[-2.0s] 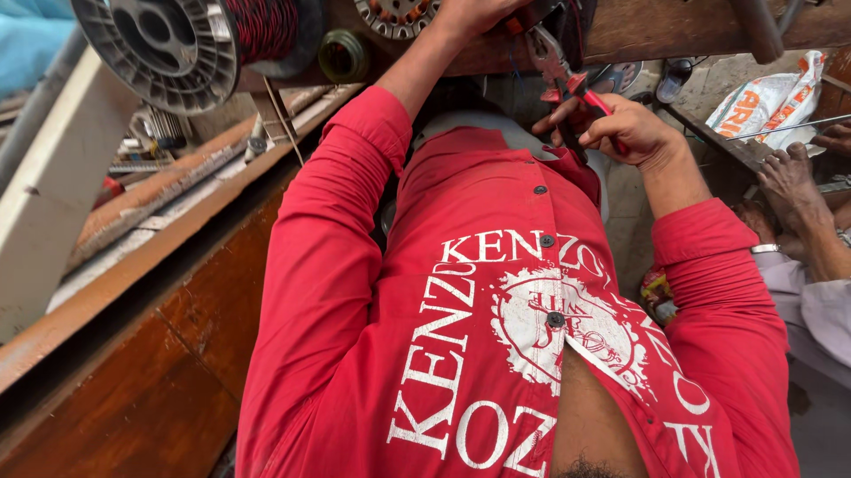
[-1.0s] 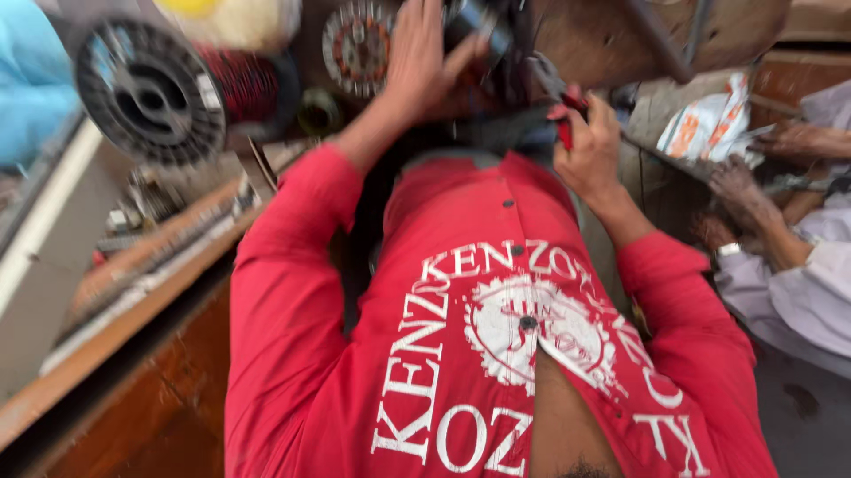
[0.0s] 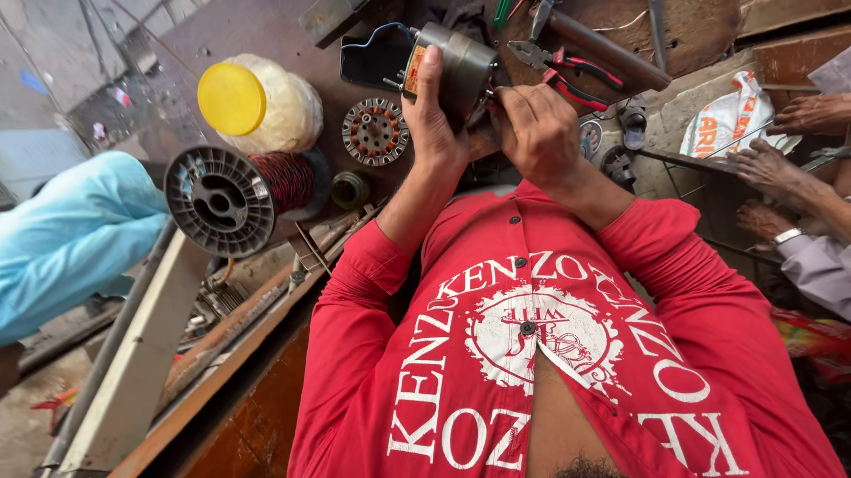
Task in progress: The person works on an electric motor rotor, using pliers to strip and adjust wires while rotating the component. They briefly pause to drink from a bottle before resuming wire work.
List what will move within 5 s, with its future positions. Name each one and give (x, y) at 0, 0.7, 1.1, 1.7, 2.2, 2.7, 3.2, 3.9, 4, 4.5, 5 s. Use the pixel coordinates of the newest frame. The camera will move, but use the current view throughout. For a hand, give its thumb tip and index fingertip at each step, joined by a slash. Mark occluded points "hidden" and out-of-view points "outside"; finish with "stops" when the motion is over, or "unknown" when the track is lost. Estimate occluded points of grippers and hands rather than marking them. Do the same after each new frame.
cylindrical metal electric motor: (455, 72) (480, 111) (479, 122) (466, 141) (467, 145) (452, 151) (455, 154) (449, 132) (452, 132) (448, 124) (442, 120)
red-handled pliers: (558, 69) (558, 69) (564, 68) (522, 135) (501, 148) (576, 111) (566, 125) (548, 149) (549, 150) (547, 136) (565, 116)
left hand: (429, 60)/(433, 53) (466, 142)/(494, 80) (442, 112)/(492, 98) (431, 110)/(483, 106) (433, 117)/(464, 113) (471, 184)/(439, 104) (454, 160)/(454, 99) (451, 149)/(464, 114) (452, 148)/(465, 112) (453, 140)/(458, 100) (444, 140)/(448, 95)
right hand: (501, 108)/(501, 87) (531, 138)/(528, 146) (583, 117)/(593, 53) (559, 168)/(553, 124) (528, 165)/(519, 133) (632, 139)/(598, 101) (632, 145)/(599, 113) (609, 181)/(575, 159) (610, 185)/(575, 163) (601, 155)/(567, 130) (608, 156)/(575, 124)

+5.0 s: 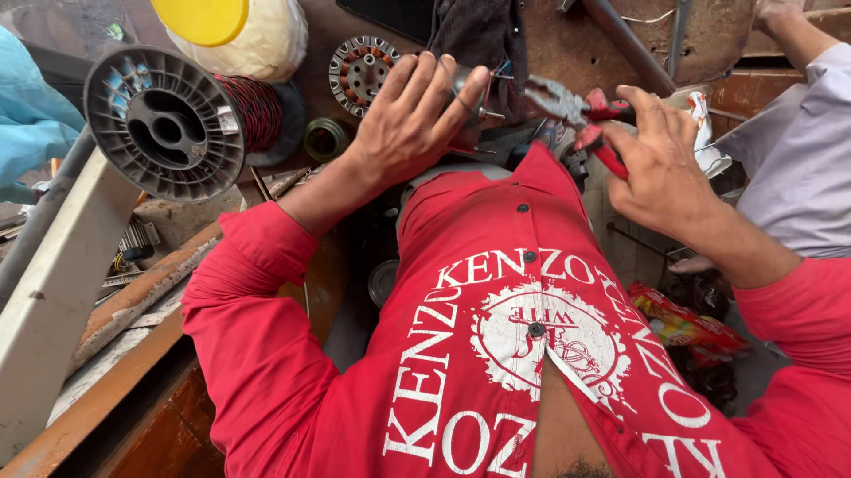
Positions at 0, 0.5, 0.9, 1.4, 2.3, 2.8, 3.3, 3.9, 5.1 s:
cylindrical metal electric motor: (465, 93) (467, 109) (467, 108) (467, 116) (465, 103) (467, 98) (456, 92) (486, 133) (481, 38)
red-handled pliers: (588, 117) (561, 117) (553, 131) (559, 115) (569, 140) (553, 149) (587, 77) (569, 61) (569, 61)
left hand: (460, 114)/(482, 67) (461, 118)/(486, 87) (469, 146)/(492, 101) (462, 127)/(488, 91) (454, 113)/(475, 67) (471, 126)/(487, 80) (479, 123)/(458, 58) (487, 183)/(502, 96) (444, 47)/(479, 24)
right hand: (614, 166)/(592, 127) (596, 161)/(579, 125) (594, 180)/(565, 145) (594, 148)/(585, 131) (601, 188)/(583, 150) (588, 195)/(553, 155) (593, 119)/(589, 90) (529, 120)/(540, 107) (516, 104)/(535, 81)

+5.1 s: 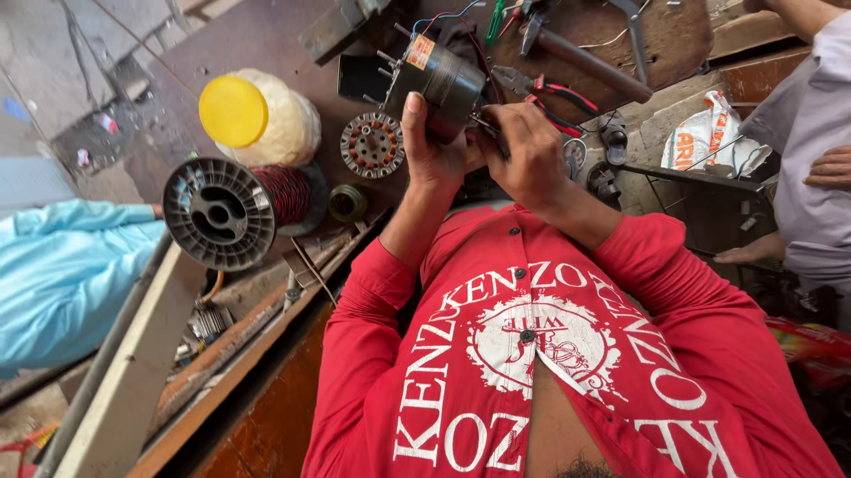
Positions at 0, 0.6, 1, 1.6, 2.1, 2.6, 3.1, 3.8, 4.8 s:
cylindrical metal electric motor: (437, 88) (454, 116) (449, 137) (438, 116) (435, 114) (429, 133) (424, 97) (422, 91) (468, 79)
wooden-handled hammer: (580, 56) (580, 56) (564, 46) (542, 138) (531, 130) (563, 63) (572, 75) stops
left hand: (409, 102)/(438, 78) (420, 164)/(445, 91) (404, 131)/(461, 104) (389, 109)/(457, 88) (396, 108)/(438, 92) (386, 125)/(440, 102) (399, 105)/(416, 87) (398, 101)/(401, 72) (439, 79)/(456, 60)
right hand: (479, 132)/(488, 110) (501, 155)/(500, 175) (578, 81)/(593, 39) (542, 164)/(558, 160) (536, 170)/(546, 156) (559, 109)/(579, 98) (473, 140)/(486, 112) (469, 133)/(484, 108) (516, 109)/(509, 133)

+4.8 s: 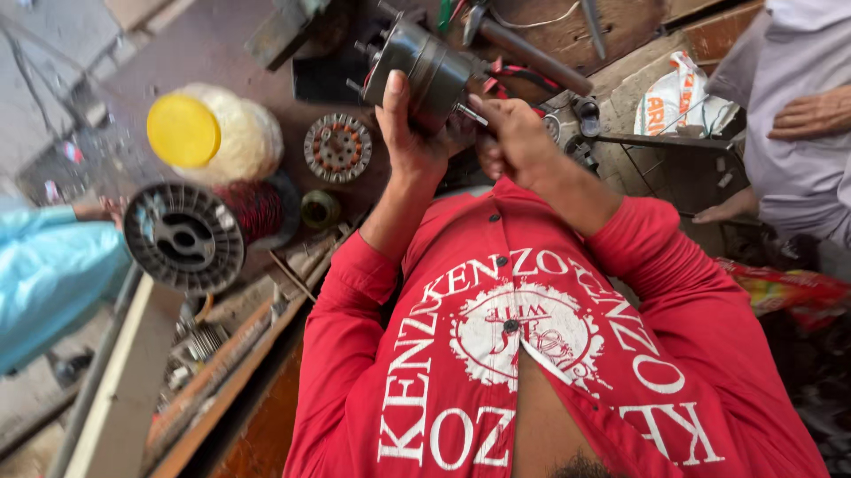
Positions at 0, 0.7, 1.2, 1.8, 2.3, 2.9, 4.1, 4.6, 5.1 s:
cylindrical metal electric motor: (423, 76) (505, 62) (586, 37) (685, 15) (632, 53) (600, 107) (486, 134) (512, 126) (510, 131)
left hand: (392, 80)/(408, 58) (489, 59)/(486, 33) (583, 32)/(569, 8) (661, 18)/(637, 5) (639, 56)/(607, 37) (634, 138)/(569, 78) (423, 170)/(395, 141) (432, 174)/(427, 162) (431, 108)/(440, 119)
right hand: (474, 101)/(472, 125) (539, 108)/(540, 111) (611, 78)/(607, 79) (748, 44)/(747, 38) (697, 41)/(675, 67) (619, 100)/(575, 73) (486, 146)/(493, 88) (505, 144)/(520, 82) (512, 142)/(519, 88)

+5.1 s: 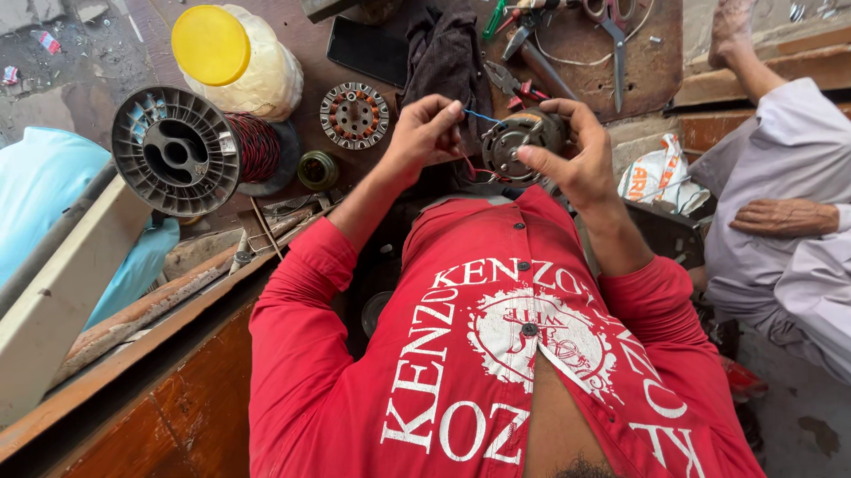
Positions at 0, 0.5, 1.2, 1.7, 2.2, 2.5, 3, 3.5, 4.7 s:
cylindrical metal electric motor: (525, 143) (508, 140) (479, 143) (514, 125) (520, 118) (518, 120) (535, 106) (539, 107) (516, 92)
wooden-handled hammer: (540, 66) (540, 66) (564, 62) (697, 142) (645, 117) (636, 102) (653, 110) (629, 140) (662, 89)
left hand: (455, 103)/(459, 117) (488, 178)/(500, 106) (448, 179)/(465, 110) (484, 169)/(500, 84) (497, 155)/(512, 79) (504, 154)/(511, 79) (500, 134)/(525, 66) (494, 130)/(531, 98) (455, 91)/(511, 68)
right hand: (526, 153)/(544, 107) (517, 179)/(537, 94) (574, 89)/(578, 62) (664, 195)/(673, 141) (662, 175)/(649, 124) (649, 162)/(640, 103) (649, 177)/(660, 122) (653, 183)/(654, 137) (649, 158)/(665, 106)

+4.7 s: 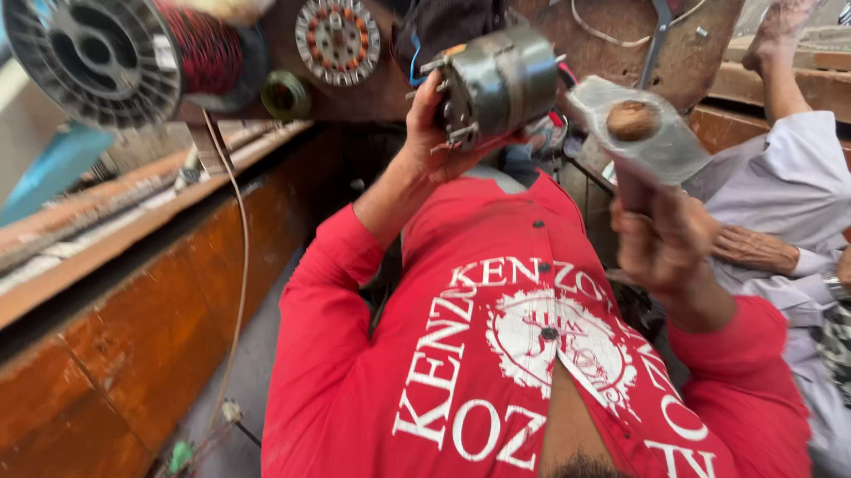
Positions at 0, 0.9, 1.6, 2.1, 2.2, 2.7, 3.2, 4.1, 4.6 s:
cylindrical metal electric motor: (495, 85) (483, 62) (455, 127) (460, 140) (459, 141) (467, 129) (487, 112) (465, 124) (450, 116)
wooden-handled hammer: (636, 146) (606, 52) (598, 86) (598, 86) (598, 86) (598, 86) (598, 86) (588, 20) (559, 130)
left hand: (426, 70)/(497, 53) (416, 49)/(505, 44) (397, 73)/(511, 119) (403, 90)/(485, 112) (402, 92)/(488, 113) (410, 103)/(470, 102) (506, 145)/(462, 78) (485, 170)/(435, 90) (470, 163)/(413, 85)
right hand: (607, 203)/(632, 166) (587, 121)/(613, 86) (517, 151)/(530, 134) (523, 158)/(535, 155) (516, 169)/(536, 151) (553, 86)/(557, 94) (531, 147)/(520, 67) (605, 60)/(615, 27) (571, 179)/(582, 124)

